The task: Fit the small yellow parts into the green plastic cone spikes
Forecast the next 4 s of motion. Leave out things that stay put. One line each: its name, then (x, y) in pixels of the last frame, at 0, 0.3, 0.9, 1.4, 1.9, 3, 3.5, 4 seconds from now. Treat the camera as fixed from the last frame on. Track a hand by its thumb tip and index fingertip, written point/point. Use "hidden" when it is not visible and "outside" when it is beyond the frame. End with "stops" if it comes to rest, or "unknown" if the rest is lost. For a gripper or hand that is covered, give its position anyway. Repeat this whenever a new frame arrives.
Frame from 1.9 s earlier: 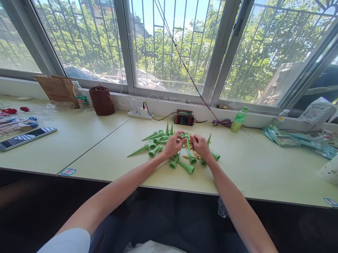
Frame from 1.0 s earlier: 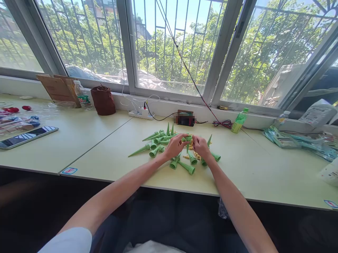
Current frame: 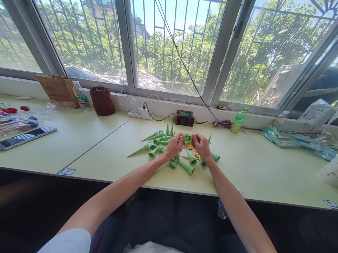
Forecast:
left hand: (185, 136)/(186, 139) (186, 137)/(188, 139) (187, 139)/(188, 137) (188, 142)/(188, 135) (189, 145)/(188, 131) (185, 137)/(186, 136) stops
right hand: (192, 134)/(192, 141) (191, 135)/(192, 141) (191, 135)/(193, 143) (191, 135)/(194, 144) (191, 136)/(195, 144) (191, 135)/(193, 142) (187, 140)/(188, 141) (186, 140)/(186, 141)

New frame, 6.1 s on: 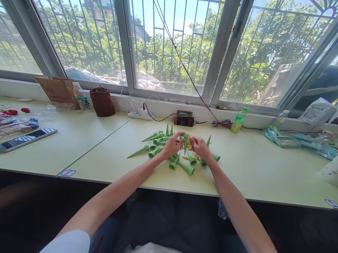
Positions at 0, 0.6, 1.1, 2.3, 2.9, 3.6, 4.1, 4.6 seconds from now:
left hand: (186, 140)/(187, 134) (186, 140)/(186, 134) (187, 140)/(187, 135) (185, 133)/(184, 138) (187, 134)/(185, 138) (189, 140)/(187, 135) (189, 145)/(187, 133) (190, 146)/(186, 132)

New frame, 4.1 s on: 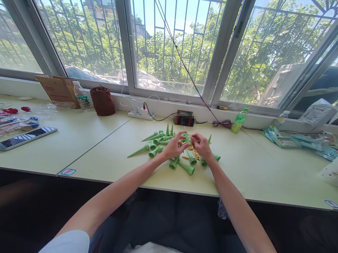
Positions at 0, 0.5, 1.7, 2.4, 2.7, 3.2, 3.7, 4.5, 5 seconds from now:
left hand: (189, 145)/(188, 133) (190, 146)/(187, 131) (186, 134)/(186, 138) (191, 142)/(187, 137) (192, 147)/(187, 136) (190, 147)/(187, 136) (188, 146)/(188, 137) (187, 137)/(184, 142) (187, 135)/(184, 138)

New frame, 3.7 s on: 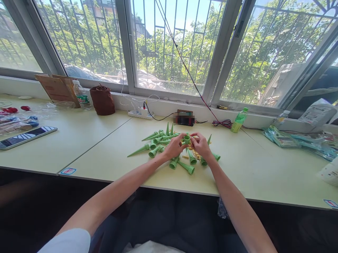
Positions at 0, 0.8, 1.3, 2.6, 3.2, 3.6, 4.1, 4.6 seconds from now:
left hand: (188, 145)/(188, 136) (187, 137)/(184, 141) (187, 135)/(184, 138) (190, 144)/(189, 133) (188, 136)/(190, 137) (188, 138)/(188, 141) (192, 141)/(187, 141) (193, 143)/(186, 149)

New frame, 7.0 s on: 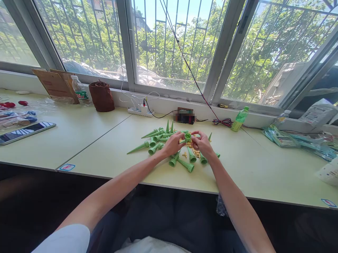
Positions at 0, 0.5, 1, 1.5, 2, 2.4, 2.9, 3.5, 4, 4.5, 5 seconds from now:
left hand: (186, 143)/(185, 141) (183, 141)/(183, 144) (188, 136)/(187, 138) (190, 140)/(189, 135) (188, 136)/(188, 142) (192, 140)/(189, 139) (194, 145)/(189, 146) (191, 148)/(187, 144) (188, 145)/(187, 143) (187, 136)/(186, 140) (189, 136)/(187, 145)

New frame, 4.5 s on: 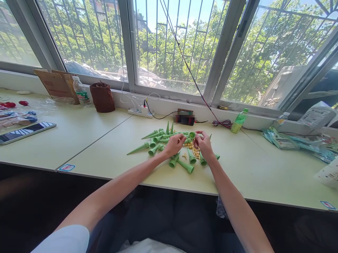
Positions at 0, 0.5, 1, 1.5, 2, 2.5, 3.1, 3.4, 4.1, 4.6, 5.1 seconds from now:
left hand: (187, 137)/(186, 141) (189, 137)/(186, 146) (190, 143)/(186, 148) (191, 145)/(188, 144) (187, 137)/(186, 138) (188, 135)/(186, 140) (190, 140)/(188, 139) (191, 142)/(189, 136) (190, 144)/(190, 136) (188, 140)/(187, 133) (188, 134)/(186, 137)
right hand: (194, 133)/(195, 134) (190, 137)/(190, 136) (191, 137)/(191, 137) (191, 137)/(191, 137) (193, 134)/(193, 135) (189, 138)/(189, 138) (189, 138)/(189, 138) (190, 136)/(191, 137) (191, 140)/(192, 138) (192, 135)/(194, 136) (189, 136)/(189, 137)

